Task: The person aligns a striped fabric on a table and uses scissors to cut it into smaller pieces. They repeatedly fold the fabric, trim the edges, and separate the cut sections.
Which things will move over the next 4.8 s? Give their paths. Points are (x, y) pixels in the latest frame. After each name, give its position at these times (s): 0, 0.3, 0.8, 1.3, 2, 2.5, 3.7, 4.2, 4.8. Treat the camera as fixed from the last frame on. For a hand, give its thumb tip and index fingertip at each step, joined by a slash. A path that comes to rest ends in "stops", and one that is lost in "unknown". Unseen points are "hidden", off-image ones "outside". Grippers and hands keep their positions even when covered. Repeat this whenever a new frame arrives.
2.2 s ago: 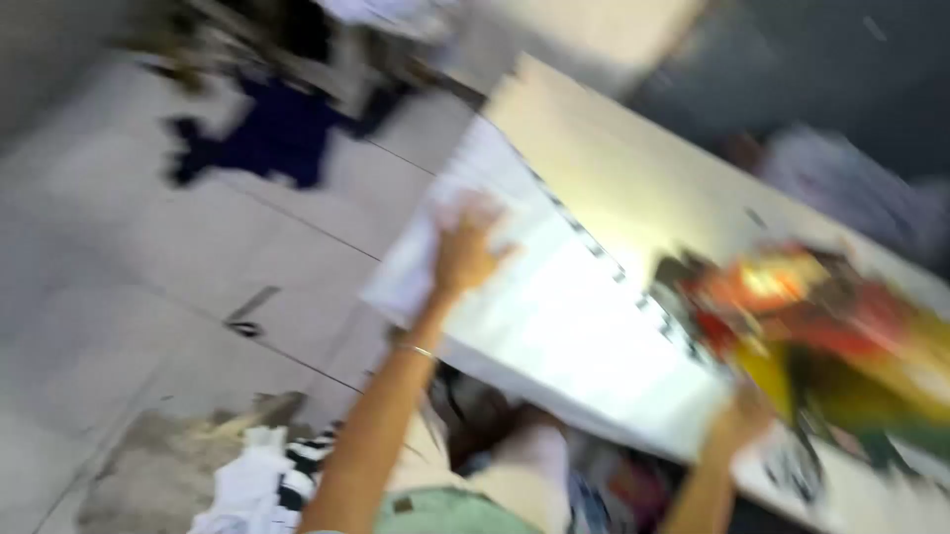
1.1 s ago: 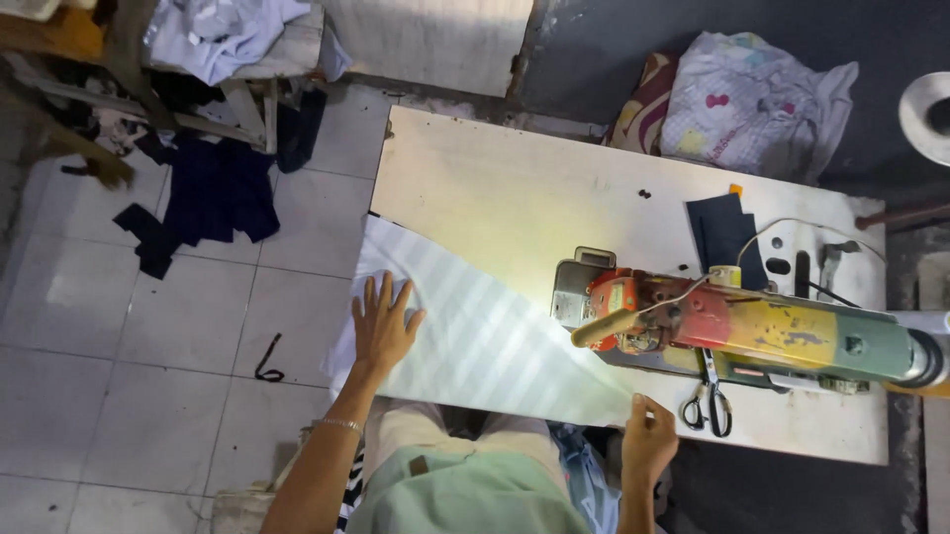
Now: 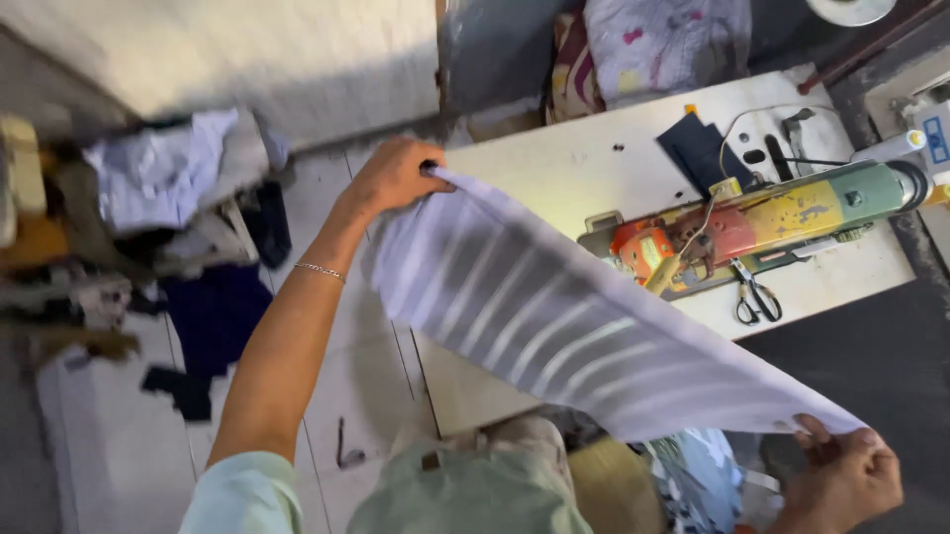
striped fabric: (579, 326) (577, 287) (495, 274) (481, 271) (524, 246) (517, 252) (511, 260) (515, 253) (507, 254)
left hand: (454, 191)/(439, 182) (412, 103)/(417, 97) (422, 235)/(440, 201) (452, 255)/(484, 212) (456, 211)/(487, 180) (429, 224)/(459, 207) (415, 189)/(415, 186) (420, 181)/(421, 181) (409, 176)/(408, 177)
right hand: (861, 432)/(846, 436) (769, 500)/(751, 501) (507, 432)/(501, 438) (494, 433)/(509, 437) (468, 364)/(503, 377) (461, 400)/(477, 426) (466, 412)/(465, 418) (479, 434)/(483, 438) (465, 427)/(474, 440)

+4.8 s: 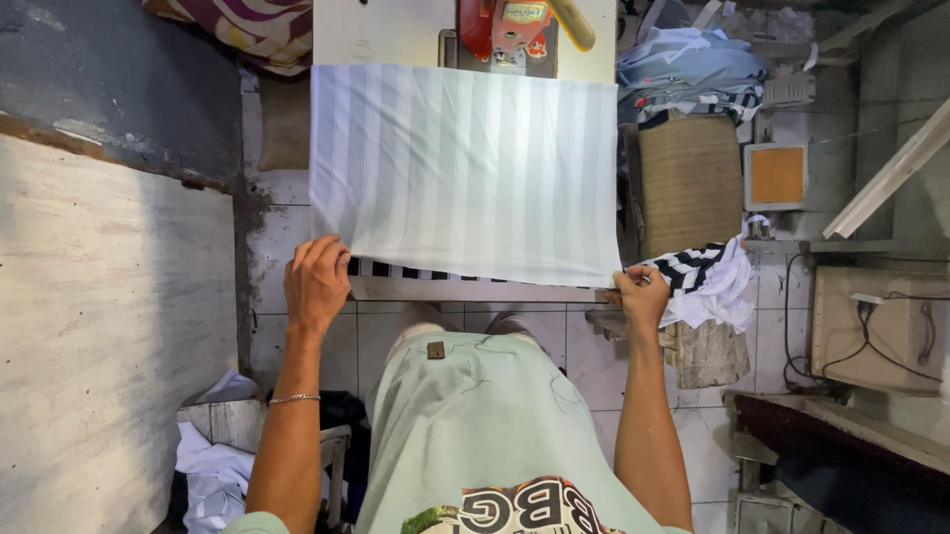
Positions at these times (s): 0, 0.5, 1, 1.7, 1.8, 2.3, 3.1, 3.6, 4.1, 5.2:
striped fabric: (465, 175) (464, 179) (465, 178) (465, 180) (464, 181) (470, 201) (470, 223) (460, 218) (459, 191) (470, 195)
left hand: (346, 254)/(346, 256) (350, 268)/(348, 267) (348, 267)/(347, 267) (365, 271)/(349, 251) (368, 276)/(351, 253) (391, 301)/(365, 277) (372, 152)/(369, 127) (335, 138)/(335, 134) (384, 126)/(374, 86) (417, 247)/(382, 206)
right hand: (616, 275)/(630, 270) (607, 280)/(621, 275) (611, 273)/(624, 271) (594, 285)/(616, 271) (591, 288)/(618, 265) (557, 290)/(574, 242) (546, 276)/(561, 224) (544, 270)/(559, 219) (538, 238)/(570, 186) (541, 176)/(567, 121)

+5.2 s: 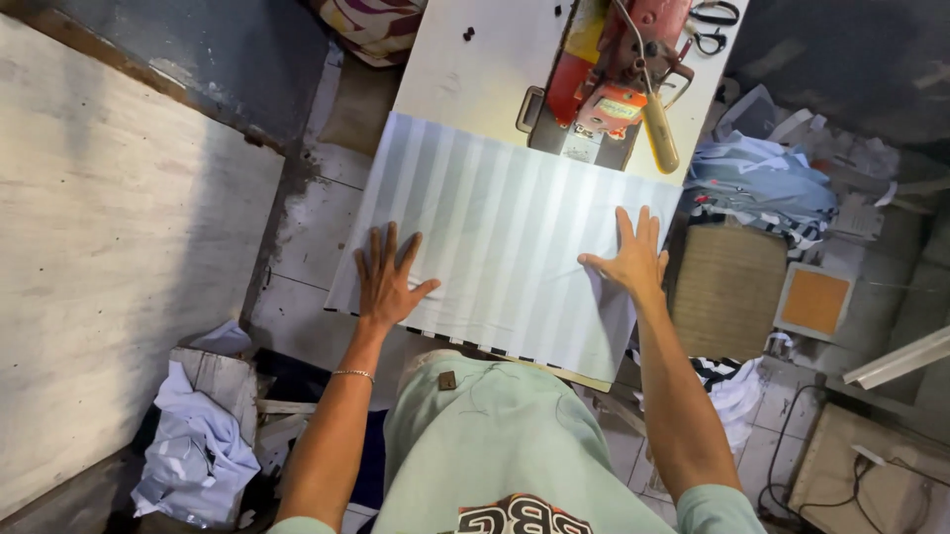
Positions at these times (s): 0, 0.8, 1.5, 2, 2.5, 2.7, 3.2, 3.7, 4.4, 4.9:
black scissors: (708, 24) (708, 24) (687, 49) (720, 137) (603, 331) (582, 339) (526, 335) (530, 339) (513, 338) (517, 331)
left hand: (438, 283)/(418, 235) (469, 328)/(447, 278) (506, 361)/(493, 327) (465, 300)/(470, 281) (449, 318)/(460, 295) (421, 311)/(430, 292) (407, 315)/(409, 301) (406, 313)/(403, 311) stops
right hand: (579, 257)/(620, 211) (697, 113)/(700, 104) (700, 62)/(696, 60) (682, 165)/(701, 144) (583, 349)/(590, 334) (558, 350)/(580, 341) (516, 349)/(547, 337) (532, 354)/(549, 337) (533, 357)/(542, 332) (533, 352)/(543, 329)

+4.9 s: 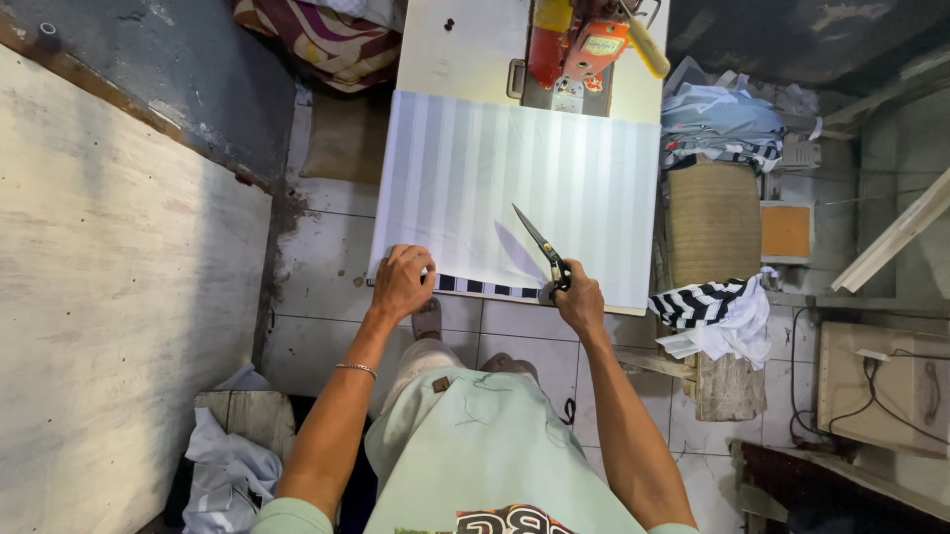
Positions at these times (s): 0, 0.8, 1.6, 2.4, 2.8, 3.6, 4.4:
black scissors: (546, 251) (546, 254) (509, 275) (551, 291) (602, 240) (602, 248) (603, 248)
left hand: (433, 273)/(430, 274) (432, 272)/(429, 272) (438, 293)/(437, 278) (428, 282)/(435, 275) (430, 291)/(445, 282) (489, 121)/(493, 104) (498, 116)/(497, 111)
right hand: (557, 289)/(561, 266) (550, 289)/(560, 268) (506, 319)/(521, 291) (525, 319)/(554, 301) (581, 271)/(609, 256) (583, 276)/(611, 266) (587, 276)/(611, 267)

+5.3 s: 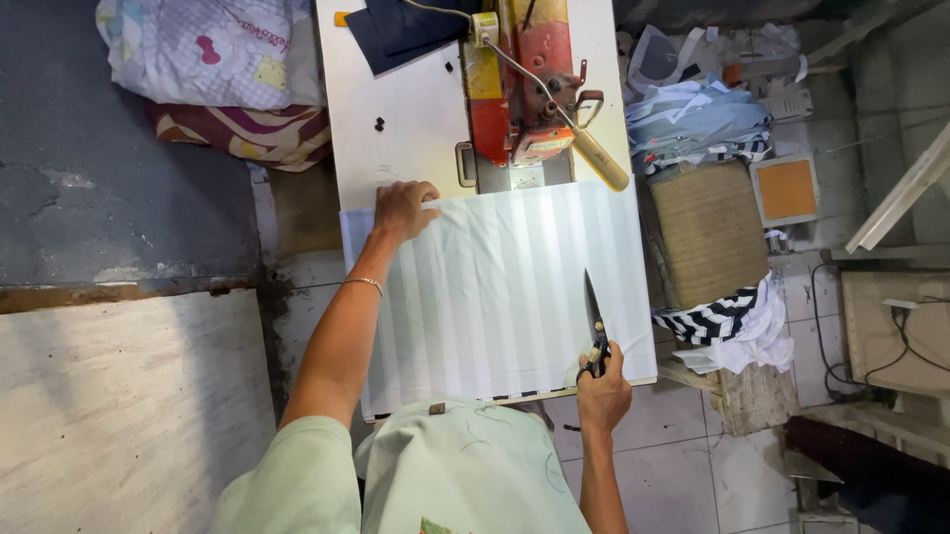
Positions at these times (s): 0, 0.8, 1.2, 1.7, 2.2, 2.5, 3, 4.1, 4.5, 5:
black scissors: (597, 326) (597, 327) (597, 325) (591, 326) (584, 335) (552, 430) (495, 483) (484, 453) (483, 446) (484, 445)
left hand: (436, 215)/(438, 199) (438, 224)/(446, 216) (451, 212)/(450, 196) (435, 338)/(428, 305) (425, 393)/(419, 364) (442, 415)/(442, 394) (446, 405)/(442, 405) (444, 405)/(439, 388) stops
right hand: (583, 361)/(609, 345) (584, 361)/(609, 345) (584, 360)/(609, 345) (580, 363)/(604, 344) (572, 375)/(597, 357) (532, 470)/(560, 447) (494, 503)/(490, 500) (471, 478)/(479, 469) stops

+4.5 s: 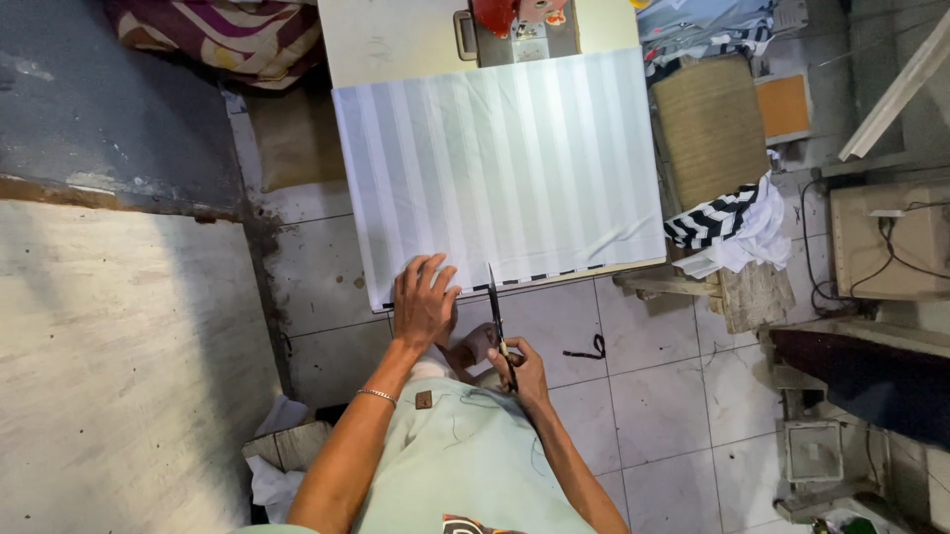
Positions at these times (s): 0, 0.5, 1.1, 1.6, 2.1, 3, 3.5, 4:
black scissors: (499, 329) (499, 328) (498, 322) (495, 307) (494, 302) (491, 285) (490, 270) (489, 265)
right hand: (488, 352)/(494, 348) (485, 356)/(496, 350) (486, 346)/(495, 344) (484, 331)/(493, 331) (483, 328)/(493, 330) (477, 313)/(490, 311) (476, 291)/(489, 295) (474, 289)/(489, 292)

